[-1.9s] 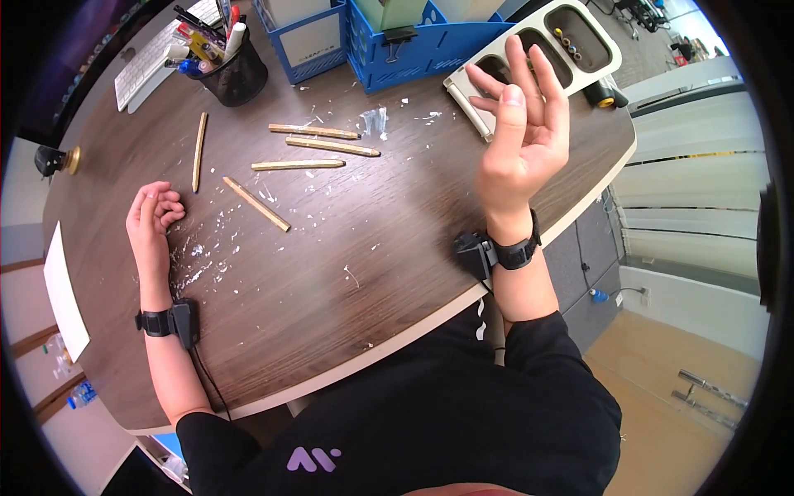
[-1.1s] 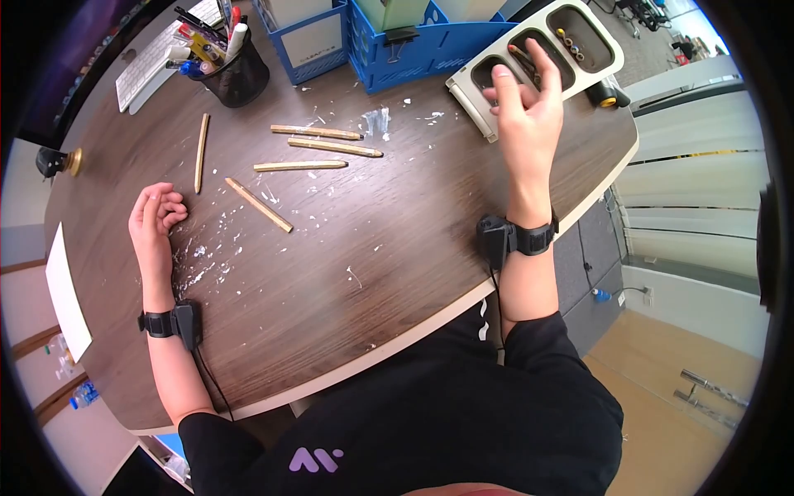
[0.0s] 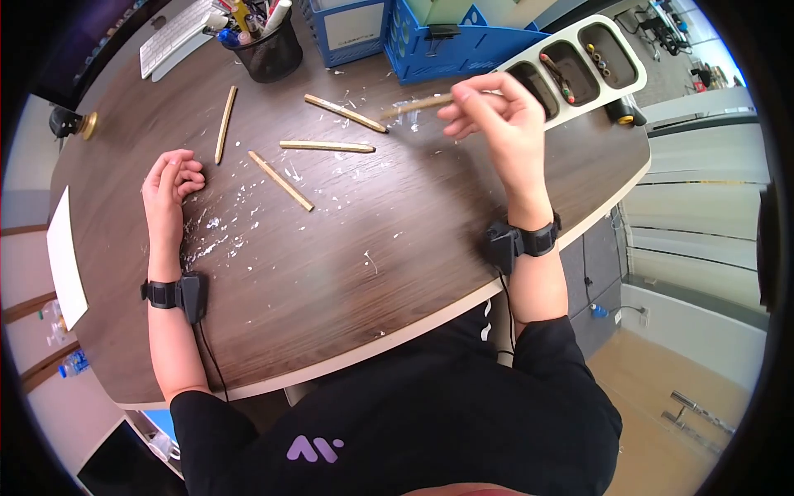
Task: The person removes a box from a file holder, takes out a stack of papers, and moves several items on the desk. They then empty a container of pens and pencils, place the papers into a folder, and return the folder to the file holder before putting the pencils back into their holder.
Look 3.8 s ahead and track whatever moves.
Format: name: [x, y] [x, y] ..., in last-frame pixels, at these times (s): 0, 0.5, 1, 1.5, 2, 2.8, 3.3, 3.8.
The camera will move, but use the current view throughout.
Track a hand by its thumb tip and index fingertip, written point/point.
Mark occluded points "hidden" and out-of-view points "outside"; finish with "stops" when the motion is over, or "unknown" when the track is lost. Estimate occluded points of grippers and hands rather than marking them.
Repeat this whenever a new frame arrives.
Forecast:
wooden pencil: [426, 103] [556, 82] [540, 73] hidden hidden hidden hidden hidden
wooden pencil: [346, 113] [346, 113] [346, 113] [346, 113] [385, 96] [571, 82] [567, 77] hidden
right hand: [461, 90]/[457, 87] [533, 92]/[552, 63] [538, 80]/[545, 65] [423, 114]/[420, 97] [412, 101]/[416, 100] [555, 90]/[573, 74] [564, 78]/[565, 68] [559, 78]/[561, 58]

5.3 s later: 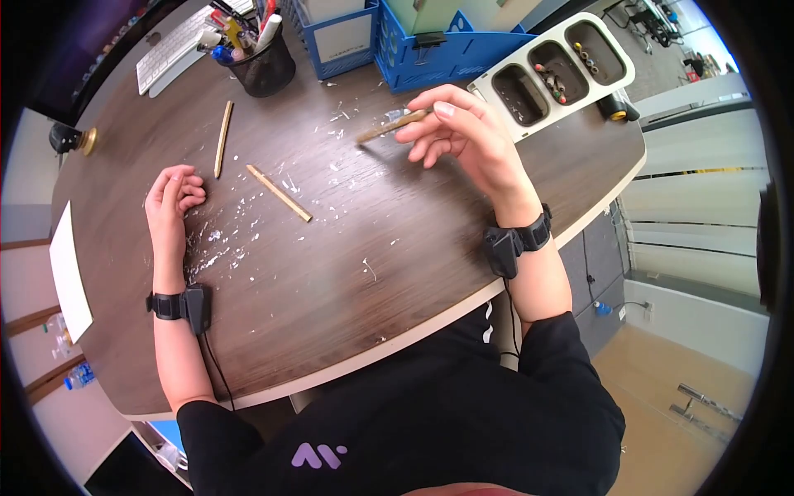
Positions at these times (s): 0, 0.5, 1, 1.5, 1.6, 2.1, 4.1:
wooden pencil: [396, 124] [526, 75] [534, 71] [550, 66] [553, 70] hidden hidden
right hand: [440, 107]/[410, 105] [522, 90]/[526, 61] [533, 80]/[536, 59] [550, 77]/[548, 56] [557, 76]/[558, 59] [351, 198]/[354, 182] [522, 99]/[527, 87]

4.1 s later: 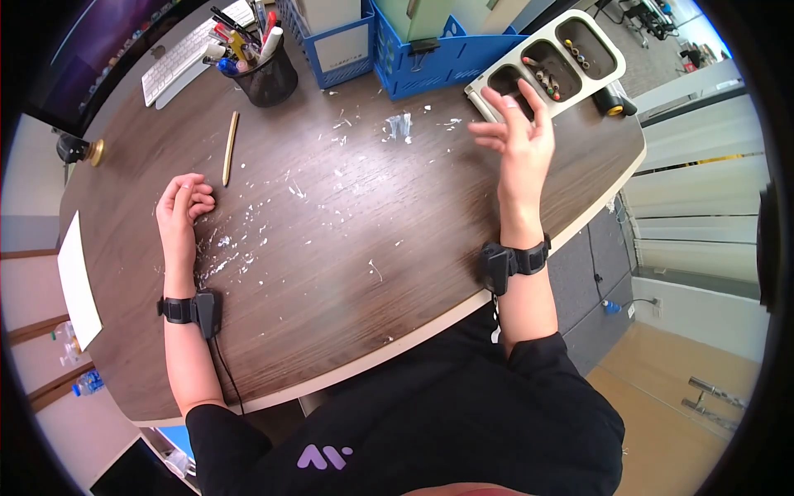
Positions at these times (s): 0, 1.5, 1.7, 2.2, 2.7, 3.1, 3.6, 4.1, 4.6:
wooden pencil: [230, 149] [230, 149] [230, 149] [230, 149] [230, 149] [247, 147] [263, 147] [496, 115] [517, 105]
red-tipped wooden pencil: [553, 92] [549, 93] [515, 103] [515, 102] [515, 102] [515, 102] [515, 102] [515, 102] hidden
right hand: [514, 98]/[520, 86] [545, 100]/[559, 88] [540, 101]/[551, 83] [465, 118]/[477, 90] [428, 131]/[434, 103] [402, 157]/[393, 141] [407, 158]/[396, 146] [614, 139]/[599, 122] [597, 134]/[585, 124]

